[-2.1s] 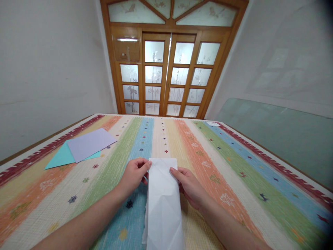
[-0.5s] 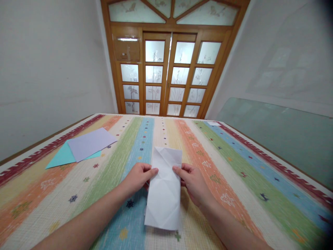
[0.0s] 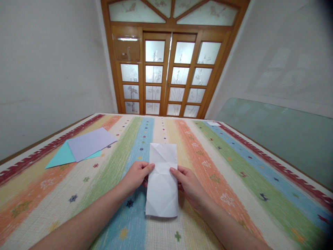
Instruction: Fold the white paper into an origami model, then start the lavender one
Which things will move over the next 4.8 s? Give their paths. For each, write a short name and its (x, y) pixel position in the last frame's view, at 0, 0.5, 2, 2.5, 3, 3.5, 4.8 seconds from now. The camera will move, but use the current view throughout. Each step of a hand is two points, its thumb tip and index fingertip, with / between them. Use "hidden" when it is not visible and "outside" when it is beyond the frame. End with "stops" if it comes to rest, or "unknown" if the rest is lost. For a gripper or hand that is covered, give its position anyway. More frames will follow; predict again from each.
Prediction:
white creased paper: (162, 177) (163, 178) (156, 188) (154, 160) (156, 164) (155, 173) (161, 172)
left hand: (156, 164)/(153, 174) (157, 165)/(153, 175) (146, 173)/(142, 179) (144, 155)/(144, 159) (147, 158)/(146, 161) (149, 164)/(145, 168) (160, 151)/(159, 156)
right hand: (169, 168)/(166, 172) (173, 166)/(169, 173) (181, 169)/(184, 178) (179, 162)/(177, 161) (177, 163)/(177, 167) (178, 158)/(178, 163) (169, 154)/(167, 157)

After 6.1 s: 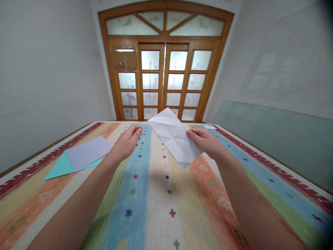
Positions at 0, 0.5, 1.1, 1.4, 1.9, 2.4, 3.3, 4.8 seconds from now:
white creased paper: (174, 138) (163, 155) (160, 165) (160, 166) (161, 161) (162, 160) (160, 159) hidden
left hand: (141, 130)/(143, 131) (157, 141)/(157, 147) (156, 139)/(156, 146) (158, 140)/(158, 146) (155, 138)/(156, 144) stops
right hand: (185, 133)/(185, 141) (172, 140)/(167, 142) (166, 148)/(164, 148) (166, 145)/(164, 144) (172, 138)/(172, 142) (177, 135)/(175, 135) (175, 136)/(171, 141) (183, 137)/(184, 144)

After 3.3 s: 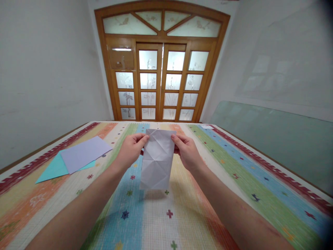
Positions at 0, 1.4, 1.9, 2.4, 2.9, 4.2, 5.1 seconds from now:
white creased paper: (157, 160) hidden (149, 144) (152, 148) (155, 174) stops
right hand: (172, 136)/(168, 141) (180, 138)/(181, 144) (179, 136)/(166, 140) (168, 154)/(166, 147) (169, 159)/(166, 147) (163, 170)/(159, 165) (168, 171)/(174, 167)

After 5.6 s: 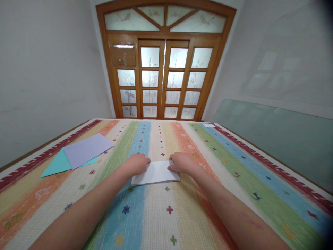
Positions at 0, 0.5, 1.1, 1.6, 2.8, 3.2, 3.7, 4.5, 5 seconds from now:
white creased paper: (156, 172) (156, 172) (160, 172) (164, 180) (158, 184) stops
left hand: (146, 169)/(149, 164) (145, 169)/(150, 162) (147, 172)/(153, 166) (156, 189)/(159, 174) (154, 180)/(160, 171) (154, 179)/(159, 172) (155, 179)/(159, 172) (154, 180)/(160, 172) (159, 184)/(161, 171)
right hand: (170, 168)/(174, 163) (172, 169)/(173, 164) (175, 171)/(174, 162) (175, 177)/(176, 166) (171, 191)/(164, 191) (169, 194)/(163, 196) (169, 196)/(163, 198) stops

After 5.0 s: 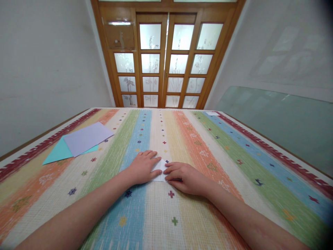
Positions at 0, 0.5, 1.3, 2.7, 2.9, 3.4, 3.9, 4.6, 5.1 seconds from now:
white creased paper: (160, 171) (162, 171) (162, 172) (163, 170) (163, 170) (164, 169) (166, 143) (157, 146) (166, 165)
left hand: (161, 171)/(163, 159) (162, 174)/(162, 158) (162, 174)/(162, 158) (162, 174)/(161, 155) (162, 173)/(158, 155) (163, 172)/(157, 159) (162, 171)/(167, 163) (152, 152)/(153, 149) (157, 163)/(160, 150)
right hand: (171, 182)/(166, 186) (171, 173)/(166, 175) (170, 171)/(164, 162) (177, 171)/(175, 166) (173, 179)/(170, 162) (176, 178)/(169, 159) (180, 167)/(175, 159) (180, 165)/(178, 153) (184, 152)/(179, 147)

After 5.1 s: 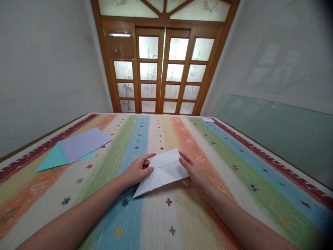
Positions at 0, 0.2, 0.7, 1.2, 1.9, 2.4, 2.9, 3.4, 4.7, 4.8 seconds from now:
white creased paper: (163, 171) (162, 178) (160, 182) (155, 184) (156, 184) (156, 185) (157, 183) stops
left hand: (154, 170)/(157, 156) (154, 176)/(159, 160) (154, 177)/(159, 169) (154, 177)/(158, 168) (155, 177)/(158, 169) (157, 177)/(161, 174) (157, 191)/(160, 173) stops
right hand: (180, 158)/(176, 153) (174, 169)/(173, 164) (175, 175)/(171, 174) (170, 189)/(167, 194) (171, 191)/(168, 197) (169, 192)/(167, 196) (170, 194)/(167, 197) (167, 190)/(164, 192) (166, 185)/(160, 172) (164, 185)/(160, 172)

